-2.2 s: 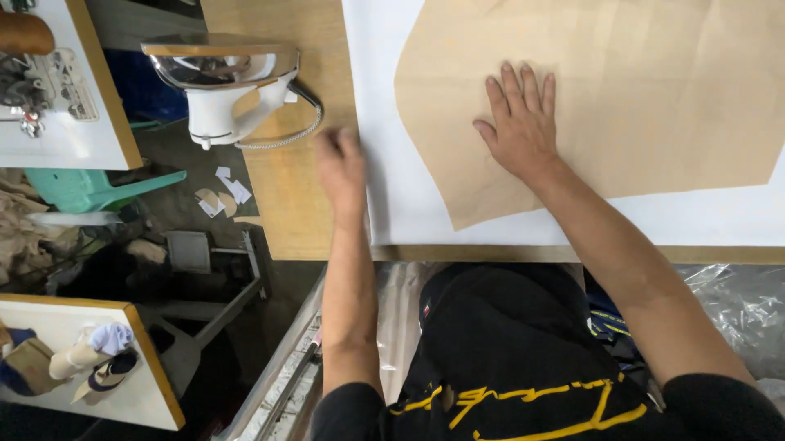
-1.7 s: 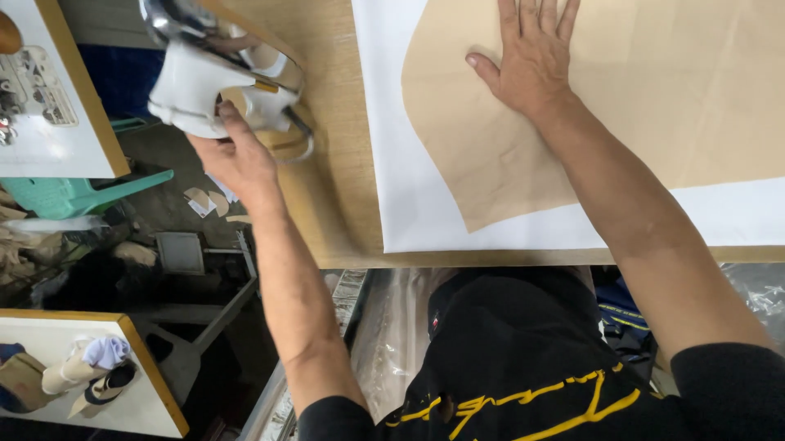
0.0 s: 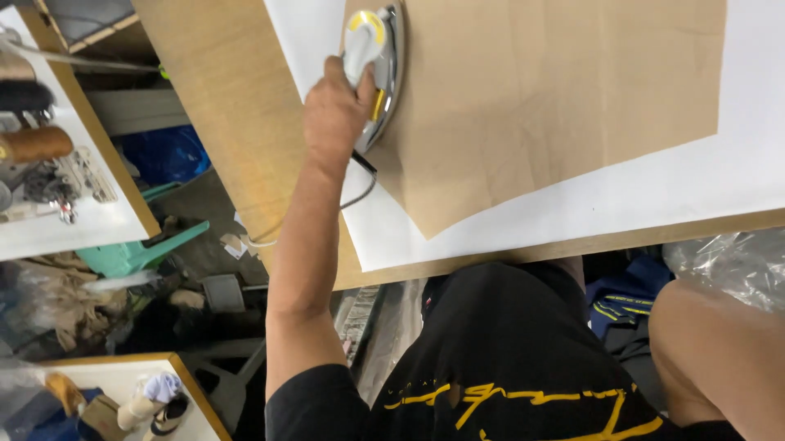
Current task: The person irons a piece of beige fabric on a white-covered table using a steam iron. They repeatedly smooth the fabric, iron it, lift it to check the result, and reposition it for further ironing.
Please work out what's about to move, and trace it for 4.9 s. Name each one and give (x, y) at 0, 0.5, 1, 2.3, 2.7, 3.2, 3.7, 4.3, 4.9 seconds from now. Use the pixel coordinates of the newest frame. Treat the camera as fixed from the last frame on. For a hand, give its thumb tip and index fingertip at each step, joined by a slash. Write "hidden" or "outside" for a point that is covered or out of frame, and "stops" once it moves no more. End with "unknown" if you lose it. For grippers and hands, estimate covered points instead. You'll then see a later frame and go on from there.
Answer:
white and chrome iron: (370, 76) (374, 62) (420, 185) (450, 192) (465, 138) (461, 25) (483, 55) (551, 127) (577, 15)
left hand: (369, 69)/(343, 75) (365, 23)/(339, 60) (434, 204)/(409, 192) (469, 215)/(443, 202) (478, 152)/(450, 140) outside/(435, 8) (485, 36)/(454, 42) (562, 145)/(529, 123) outside

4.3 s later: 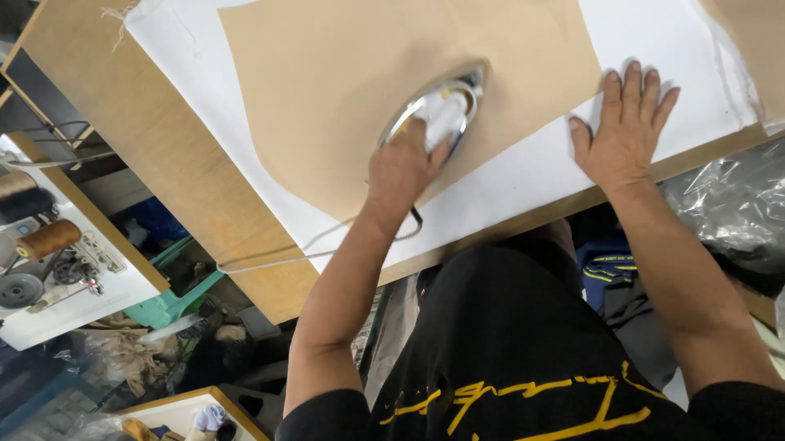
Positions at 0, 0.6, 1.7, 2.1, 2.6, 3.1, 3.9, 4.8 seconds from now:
white and chrome iron: (433, 125) (413, 22) outside outside (550, 61) (541, 89) (523, 49) (439, 102)
left hand: (450, 138)/(418, 125) outside/(389, 6) outside outside (561, 75)/(520, 71) (554, 110)/(515, 100) (536, 30)/(496, 29) (443, 113)/(412, 108)
right hand: (575, 114)/(614, 71) (582, 117)/(615, 74) (617, 115)/(646, 77) (619, 116)/(646, 77) (650, 112)/(662, 77) (656, 120)/(666, 92) (662, 120)/(669, 91) (561, 114)/(579, 71)

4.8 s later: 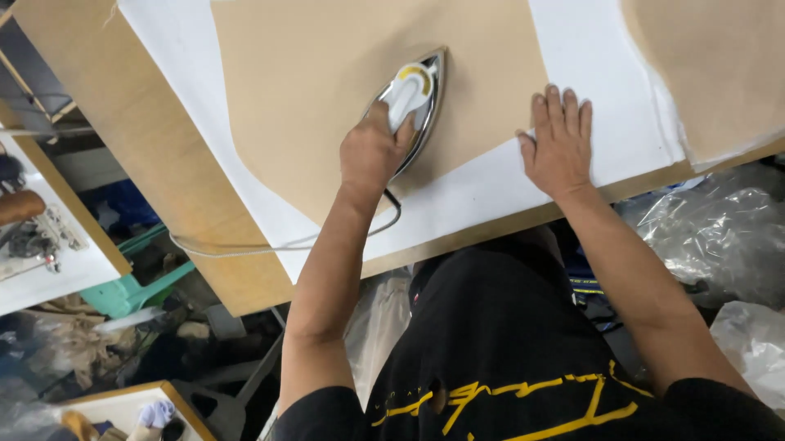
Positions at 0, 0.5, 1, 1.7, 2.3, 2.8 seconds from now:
white and chrome iron: (408, 108) outside (339, 55) (396, 193) (225, 169) (99, 176)
beige fabric piece: (374, 74) (374, 74) (374, 74) (374, 74) (374, 74) (391, 93)
left hand: (411, 118)/(384, 111) outside (326, 18)/(315, 56) (418, 215)/(395, 202) (215, 186)/(195, 185) (115, 196)/(112, 192)
right hand: (520, 132)/(536, 94) (520, 133)/(533, 99) (519, 137)/(534, 102) (526, 130)/(538, 93) (533, 115)/(543, 83) (553, 103)/(586, 85)

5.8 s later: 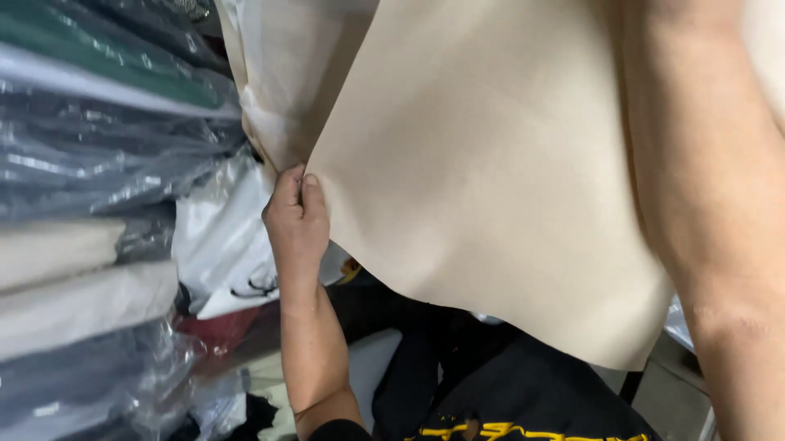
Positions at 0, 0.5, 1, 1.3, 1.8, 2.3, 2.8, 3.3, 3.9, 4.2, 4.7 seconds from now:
beige fabric piece: (491, 172) (445, 98) (468, 101) (473, 94) (760, 136) hidden hidden hidden hidden hidden hidden
left hand: (305, 176)/(305, 164) (293, 113)/(294, 105) (290, 113)/(291, 108) (297, 108)/(279, 90) (481, 222)/(502, 193) outside outside outside outside outside outside

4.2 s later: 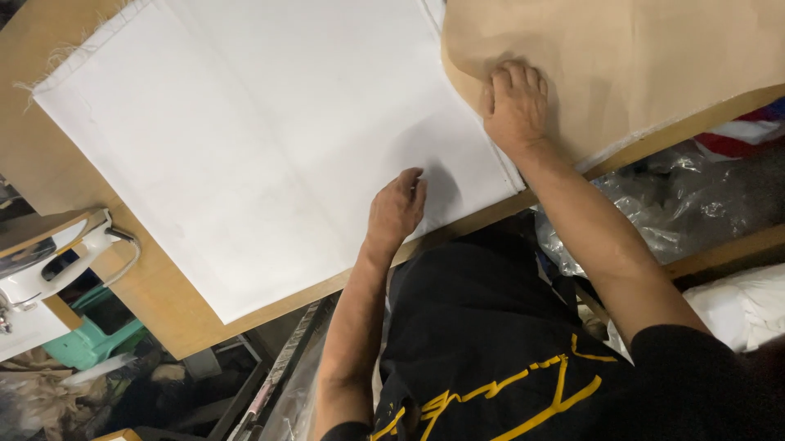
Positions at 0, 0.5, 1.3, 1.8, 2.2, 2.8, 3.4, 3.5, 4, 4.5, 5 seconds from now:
white and chrome iron: (51, 257) (51, 257) (51, 257) (51, 257) (34, 262) (22, 289) (144, 222) (142, 211) (207, 258) (188, 236) (172, 215)
beige fabric piece: (619, 67) (641, 59) (352, 135) (213, 198) stops
left hand: (423, 182)/(419, 173) (476, 100)/(473, 102) (279, 154)/(291, 156) (166, 232)/(179, 227) (79, 267)/(63, 285) (36, 313)/(38, 324) (163, 227)/(151, 227) (157, 209)/(148, 208) (243, 268)/(224, 270) (213, 244)/(195, 242) (198, 216)/(176, 215)
right hand: (491, 86)/(495, 77) (507, 82)/(515, 94) (312, 192)/(318, 193) (220, 250)/(225, 249) (214, 247)/(205, 228) (190, 187)/(172, 141) (295, 218)/(299, 183) (308, 213)/(325, 174) (381, 197)/(402, 171) (307, 275)/(299, 252) (328, 261)/(318, 236)

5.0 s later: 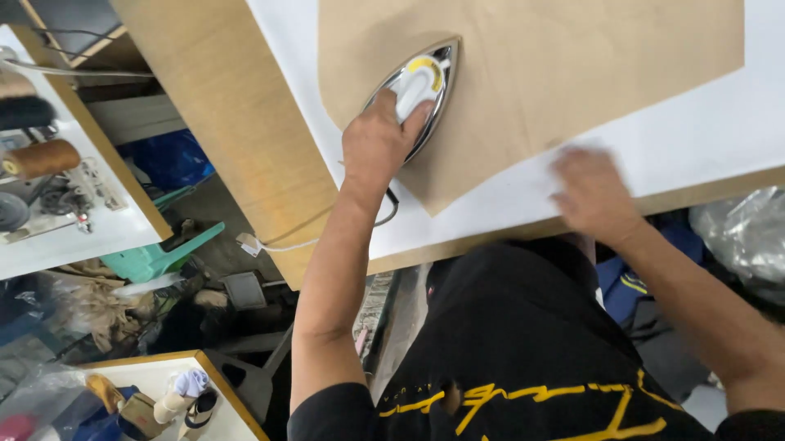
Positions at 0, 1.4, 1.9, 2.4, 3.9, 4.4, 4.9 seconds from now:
white and chrome iron: (411, 100) (373, 107) (326, 96) (413, 160) (511, 60) (543, 158) (493, 30)
left hand: (431, 109)/(392, 105) (380, 110)/(348, 99) (324, 66)/(301, 83) (424, 178)/(392, 175) (509, 52)/(460, 62) (534, 171)/(493, 160) (487, 15)/(443, 40)
right hand: (551, 198)/(553, 164) (636, 122)/(678, 83) unknown

